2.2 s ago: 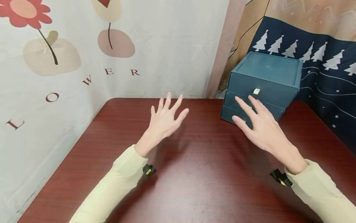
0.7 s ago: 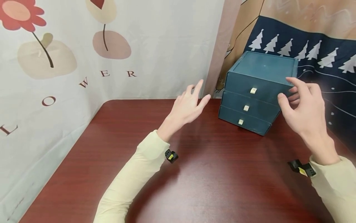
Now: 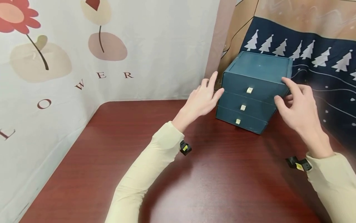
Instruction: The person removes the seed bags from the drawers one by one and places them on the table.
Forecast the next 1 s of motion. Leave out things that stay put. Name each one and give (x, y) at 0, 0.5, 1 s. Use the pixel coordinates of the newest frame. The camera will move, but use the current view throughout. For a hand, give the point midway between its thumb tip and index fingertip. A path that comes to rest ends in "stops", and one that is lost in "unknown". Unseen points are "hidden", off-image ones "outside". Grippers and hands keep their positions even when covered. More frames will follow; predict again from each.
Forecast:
left hand: (215, 81) (229, 76) (229, 80)

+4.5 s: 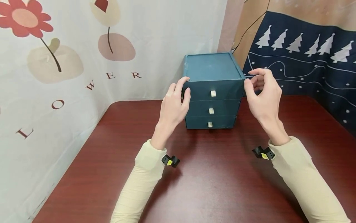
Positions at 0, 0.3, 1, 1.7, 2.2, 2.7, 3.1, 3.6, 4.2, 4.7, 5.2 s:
teal top drawer with white tab: (214, 91) (214, 91) (213, 91) (214, 97) (216, 103) (217, 109) (219, 113) (221, 117) stops
left hand: (184, 83) (184, 81) (184, 75) stops
right hand: (245, 75) (228, 83) (207, 95) (208, 106) (210, 115) (212, 125) (213, 131) (214, 136) (241, 113) (239, 86) (220, 87)

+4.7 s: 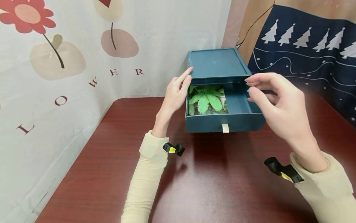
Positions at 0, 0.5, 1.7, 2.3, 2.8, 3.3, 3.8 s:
right hand: (246, 83) (226, 84) (216, 97) (217, 98) (220, 99) (218, 99) (219, 89)

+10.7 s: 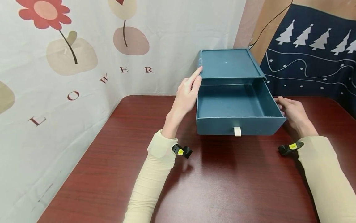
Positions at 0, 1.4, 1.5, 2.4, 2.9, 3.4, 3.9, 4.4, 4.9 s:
right hand: (272, 99) (280, 72) (281, 71) (284, 79) (274, 100) (255, 123) (241, 138) (232, 141) (229, 136)

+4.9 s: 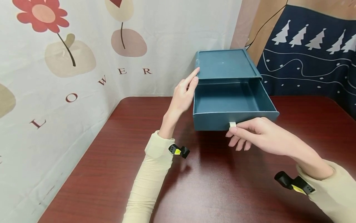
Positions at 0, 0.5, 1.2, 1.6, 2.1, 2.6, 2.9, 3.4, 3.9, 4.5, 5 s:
teal top drawer with white tab: (233, 113) (231, 108) (228, 97) (226, 93) (226, 90) stops
right hand: (225, 136) (221, 129) (218, 110) (216, 105) (215, 100) (215, 98) (218, 103) (219, 113) (214, 114) (215, 117) (215, 123)

